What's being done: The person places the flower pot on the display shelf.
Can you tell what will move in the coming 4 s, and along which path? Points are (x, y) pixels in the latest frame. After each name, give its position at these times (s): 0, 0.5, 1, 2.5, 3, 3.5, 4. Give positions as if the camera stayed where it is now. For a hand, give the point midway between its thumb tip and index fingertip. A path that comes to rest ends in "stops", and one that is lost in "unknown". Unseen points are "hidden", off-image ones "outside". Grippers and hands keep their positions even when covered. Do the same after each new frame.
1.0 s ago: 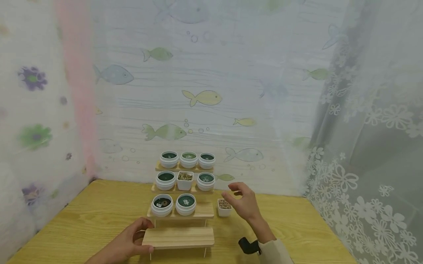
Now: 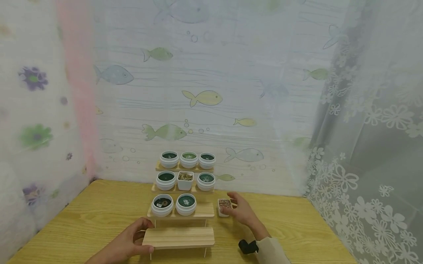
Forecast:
square white flower pot with pebbles: (225, 208) (225, 208) (225, 208) (229, 194) (219, 198) (210, 201) (208, 203)
right hand: (222, 200) (222, 203) (221, 205) (225, 193) (216, 197) (206, 199) (204, 199)

